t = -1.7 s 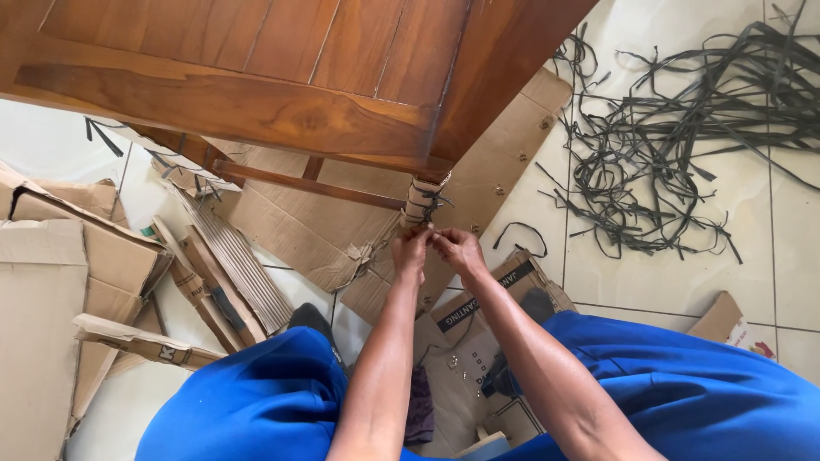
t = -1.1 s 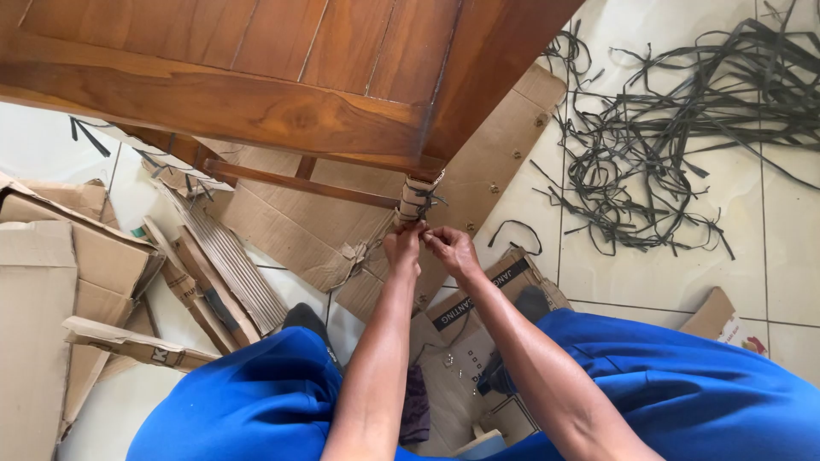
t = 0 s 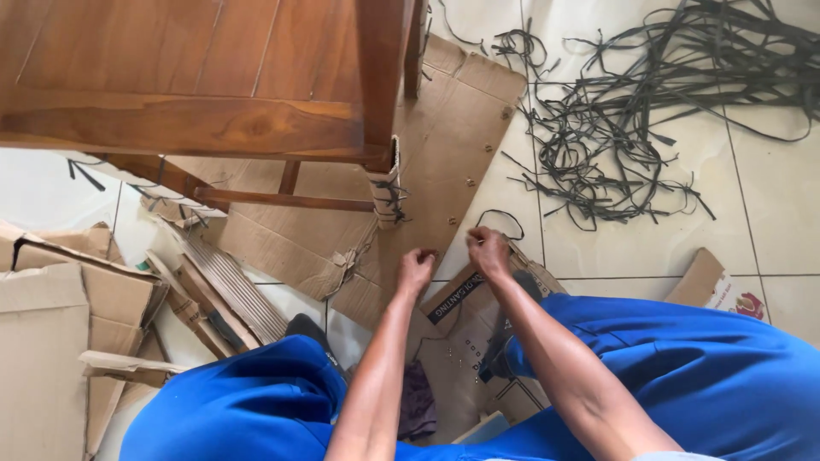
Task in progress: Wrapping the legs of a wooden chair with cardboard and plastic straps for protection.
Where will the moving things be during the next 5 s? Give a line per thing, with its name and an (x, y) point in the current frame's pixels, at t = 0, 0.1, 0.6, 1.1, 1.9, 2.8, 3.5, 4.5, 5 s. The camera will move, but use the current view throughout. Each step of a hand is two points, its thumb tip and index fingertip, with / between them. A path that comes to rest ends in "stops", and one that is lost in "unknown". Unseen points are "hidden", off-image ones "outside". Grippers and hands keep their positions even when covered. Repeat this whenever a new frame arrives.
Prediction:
short black plastic strap: hidden hidden hidden (540, 215) (426, 230) (391, 275) (402, 266) (419, 211) (400, 241)
left hand: (432, 258)/(433, 253) (436, 264)/(438, 258) (441, 269)/(444, 264) (443, 290)/(444, 284) (433, 269)/(433, 276) (410, 280)/(408, 283) (375, 265)/(376, 269) (379, 259)/(372, 250) (377, 255)/(364, 235)
right hand: (466, 239)/(468, 232) (489, 242)/(496, 231) (510, 244)/(513, 233) (521, 228)/(534, 212) (443, 285)/(438, 283) (411, 294)/(409, 282) (432, 277)/(435, 278) (450, 232)/(449, 235) (414, 226)/(418, 229)

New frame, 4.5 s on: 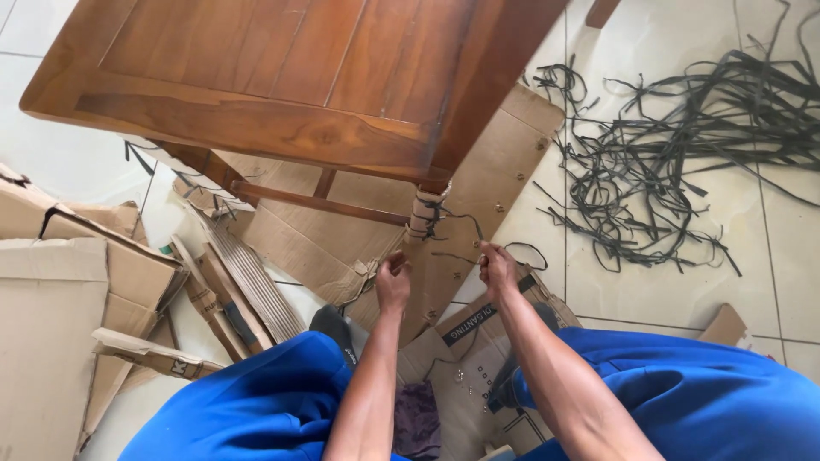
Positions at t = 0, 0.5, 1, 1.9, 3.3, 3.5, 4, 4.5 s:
short black plastic strap: (455, 220) (432, 247) (430, 252) (419, 245) (423, 260) stops
left hand: (409, 263)/(402, 253) (407, 259)/(395, 238) (406, 244)/(409, 244) (404, 257)/(401, 253) (418, 263)/(419, 264) (421, 261)/(420, 265) (425, 262)/(421, 266) (426, 269)/(426, 267)
right hand: (484, 244)/(482, 247) (448, 234)/(452, 238) (453, 237)/(450, 234) (442, 255)/(439, 245) (432, 271)/(430, 269) (429, 277)/(426, 274) (432, 274)/(430, 266) (431, 266)/(425, 256)

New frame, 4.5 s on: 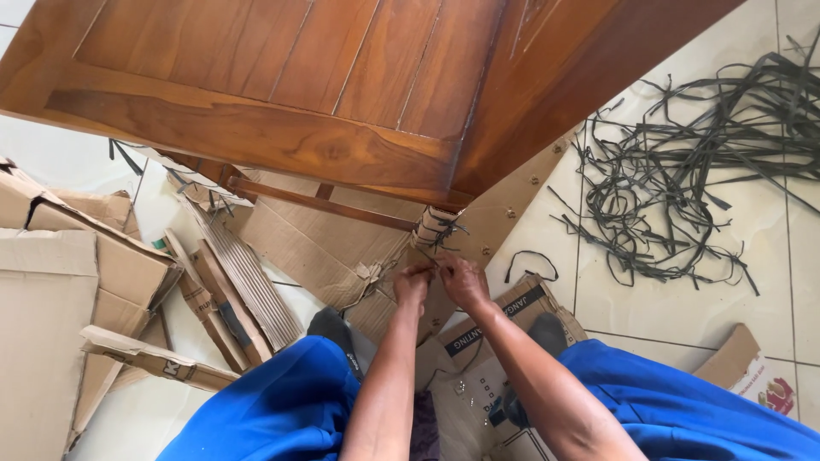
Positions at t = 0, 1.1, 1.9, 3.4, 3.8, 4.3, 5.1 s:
left hand: (433, 269)/(433, 267) (420, 256)/(425, 255) (426, 258)/(429, 251) (417, 261)/(420, 262) (424, 263)/(426, 260) (430, 262)/(429, 260) (428, 254)/(425, 259)
right hand: (441, 269)/(434, 259) (435, 262)/(431, 258) (437, 263)/(429, 258) (454, 246)/(456, 250) (435, 259)/(432, 253) stops

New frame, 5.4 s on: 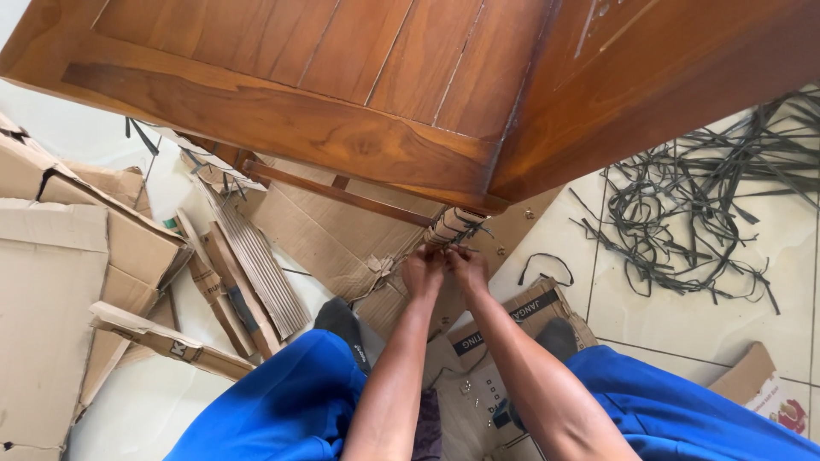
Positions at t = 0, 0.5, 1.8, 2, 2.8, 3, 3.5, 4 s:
short black plastic strap: (443, 247) (449, 252) (445, 241) (449, 239) (468, 240) (472, 240) (479, 247) (484, 306)
right hand: (448, 252)/(449, 247) (450, 257)/(449, 247) (444, 259)/(444, 254) (446, 258)/(446, 255) (452, 262)/(454, 258) (450, 262)/(451, 258) (453, 264)/(455, 263) (473, 263)/(468, 264)

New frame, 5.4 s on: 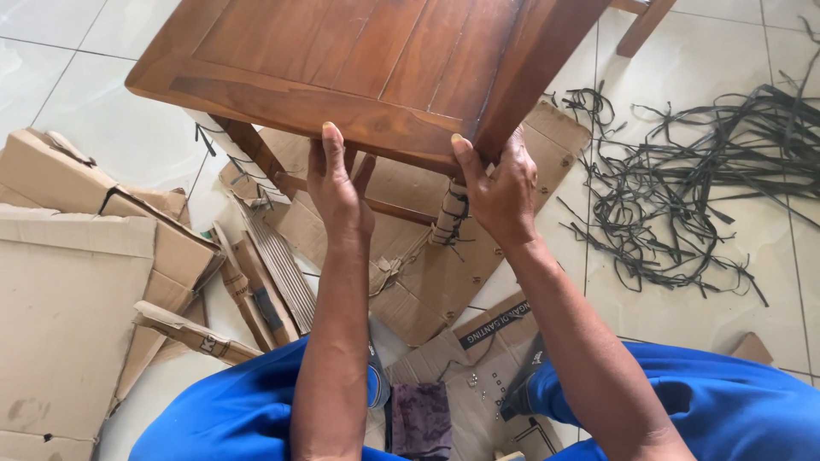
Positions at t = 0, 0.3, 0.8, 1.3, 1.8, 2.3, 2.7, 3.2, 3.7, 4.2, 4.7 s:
wooden chair: (378, 61) (380, 47) (388, 29) (380, 41) (374, 52) (374, 62) (376, 83) stops
large flat cardboard sheet: (407, 228) (407, 221) (418, 205) (422, 213) (426, 220) (436, 221) (431, 238) stops
left hand: (328, 128)/(317, 131) (328, 107)/(317, 115) (324, 80)/(332, 84) (347, 106)/(348, 113) (370, 129)/(362, 144) (399, 137)/(377, 148) (459, 182)/(450, 184) (521, 285)/(520, 282) (516, 321)/(514, 321) (478, 321)/(477, 320) (434, 322)/(435, 323)
right hand: (449, 139)/(470, 147) (452, 120)/(475, 124) (477, 90)/(500, 88) (487, 98)/(505, 94) (508, 97)/(516, 88) (524, 78)/(530, 76) (558, 116)/(550, 101) (522, 277)/(518, 275) (537, 326)/(531, 326) (520, 323)/(514, 323) (466, 321)/(464, 324)

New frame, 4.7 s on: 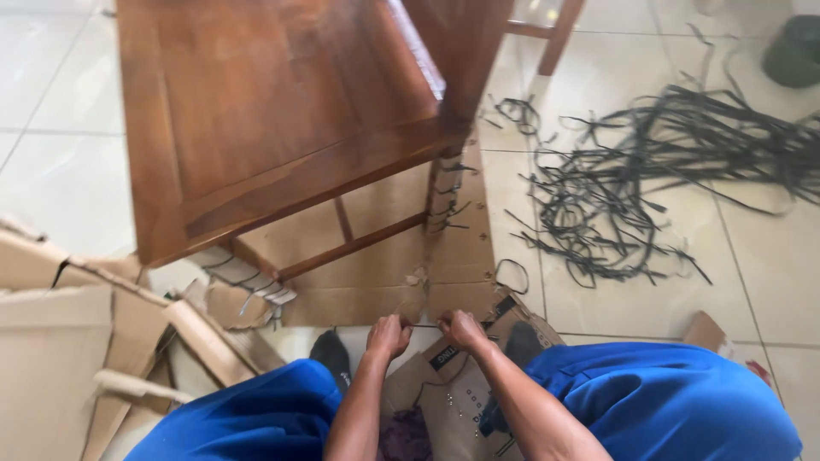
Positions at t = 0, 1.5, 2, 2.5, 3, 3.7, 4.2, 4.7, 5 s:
folded cardboard strip: (209, 343) (157, 368) (128, 387) (161, 371) (148, 348) (245, 337) (277, 325) (284, 319) (239, 343)
left hand: (407, 329)/(409, 331) (252, 395)/(225, 408) (224, 423)/(214, 426) (239, 389)/(226, 413) (246, 369)/(237, 378) (320, 332)/(315, 333) (308, 320)/(303, 332) (322, 328)/(317, 325) (291, 349)/(284, 340)
right hand: (439, 325)/(438, 328) (360, 343)/(362, 336) (359, 347)/(360, 343) (360, 348)/(360, 345) (358, 350)/(359, 346) (329, 322)/(336, 327) (375, 308)/(390, 319) (384, 313)/(392, 323) (354, 324)/(361, 333)

